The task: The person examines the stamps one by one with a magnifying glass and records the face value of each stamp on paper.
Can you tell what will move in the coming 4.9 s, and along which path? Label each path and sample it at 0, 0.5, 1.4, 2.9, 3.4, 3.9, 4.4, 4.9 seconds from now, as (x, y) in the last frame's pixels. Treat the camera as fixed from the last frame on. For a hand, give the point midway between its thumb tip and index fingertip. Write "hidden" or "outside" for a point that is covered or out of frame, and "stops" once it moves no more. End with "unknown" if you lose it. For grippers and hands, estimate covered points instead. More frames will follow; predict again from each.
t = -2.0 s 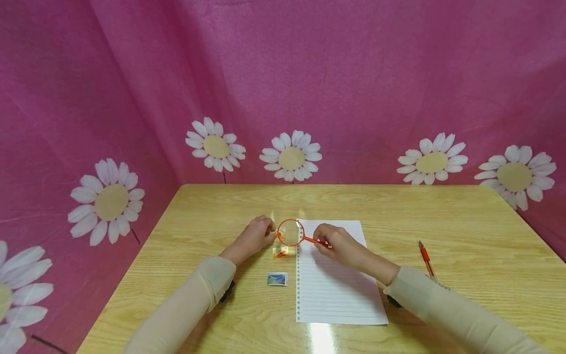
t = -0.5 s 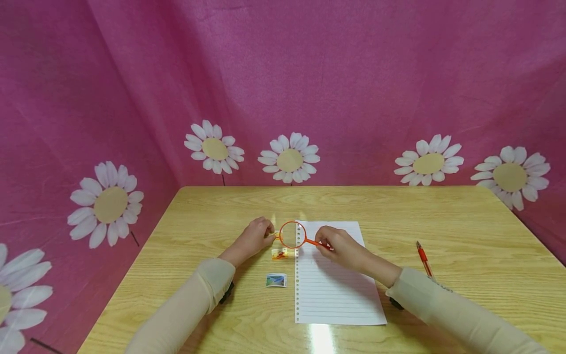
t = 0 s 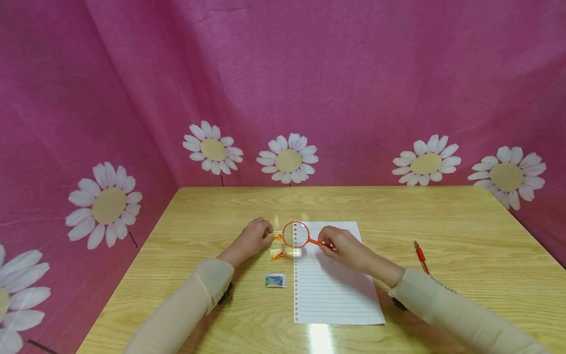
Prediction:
orange magnifying glass: (303, 237) (308, 238) (321, 238) (347, 240) (358, 240) (369, 243) (379, 244) (389, 245)
right hand: (322, 242) (327, 242) (340, 243) (365, 246) (375, 248) (384, 251) (395, 252) (403, 253)

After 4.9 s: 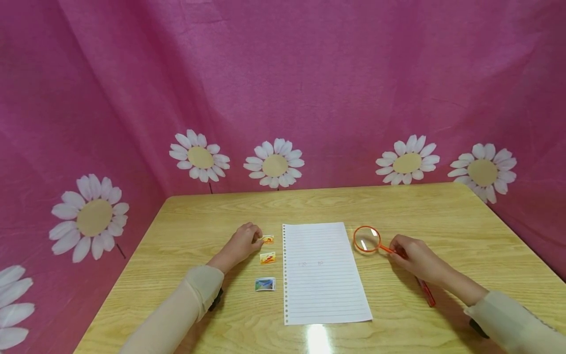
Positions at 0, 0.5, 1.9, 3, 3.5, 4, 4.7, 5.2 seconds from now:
red pen: (423, 284) (423, 284) (423, 284) (423, 284) (423, 284) (423, 284) (416, 274) (418, 275)
left hand: (267, 238) (267, 238) (266, 237) (268, 237) (280, 252) (295, 285) (297, 305) (297, 305)
right hand: (388, 250) (390, 252) (388, 261) (390, 258) (395, 253) (398, 250) (401, 245) (399, 240)

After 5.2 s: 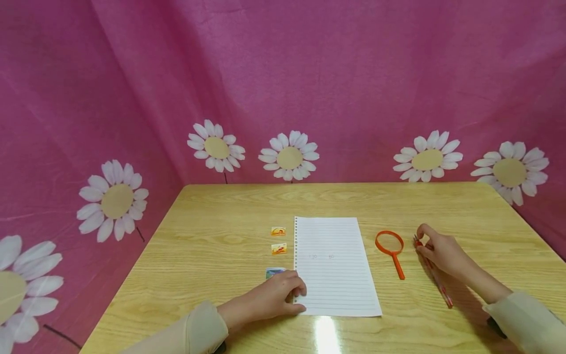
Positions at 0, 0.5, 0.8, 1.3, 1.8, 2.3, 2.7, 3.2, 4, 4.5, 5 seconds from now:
red pen: (434, 274) (426, 272) (431, 275) (444, 248) (452, 240) (446, 255) (427, 253) (402, 249) (377, 247) (372, 245) (373, 244)
right hand: (414, 239) (418, 244) (424, 250) (423, 239) (418, 243) (409, 249) (395, 249) (376, 249) (357, 250) stops

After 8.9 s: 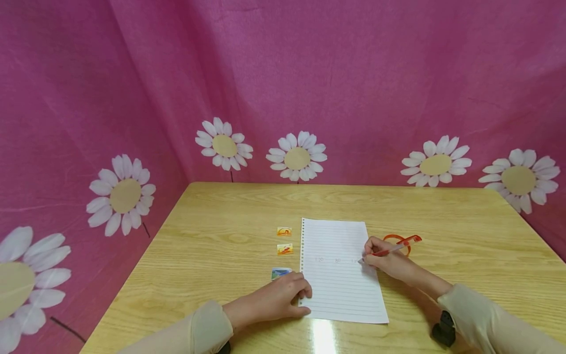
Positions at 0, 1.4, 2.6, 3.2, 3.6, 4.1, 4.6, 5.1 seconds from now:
red pen: (392, 248) (393, 248) (439, 251) (465, 254) (468, 252) (471, 251) (463, 266) (454, 267)
right hand: (365, 254) (365, 250) (402, 248) (426, 248) (429, 243) (430, 242) (442, 238) (441, 237)

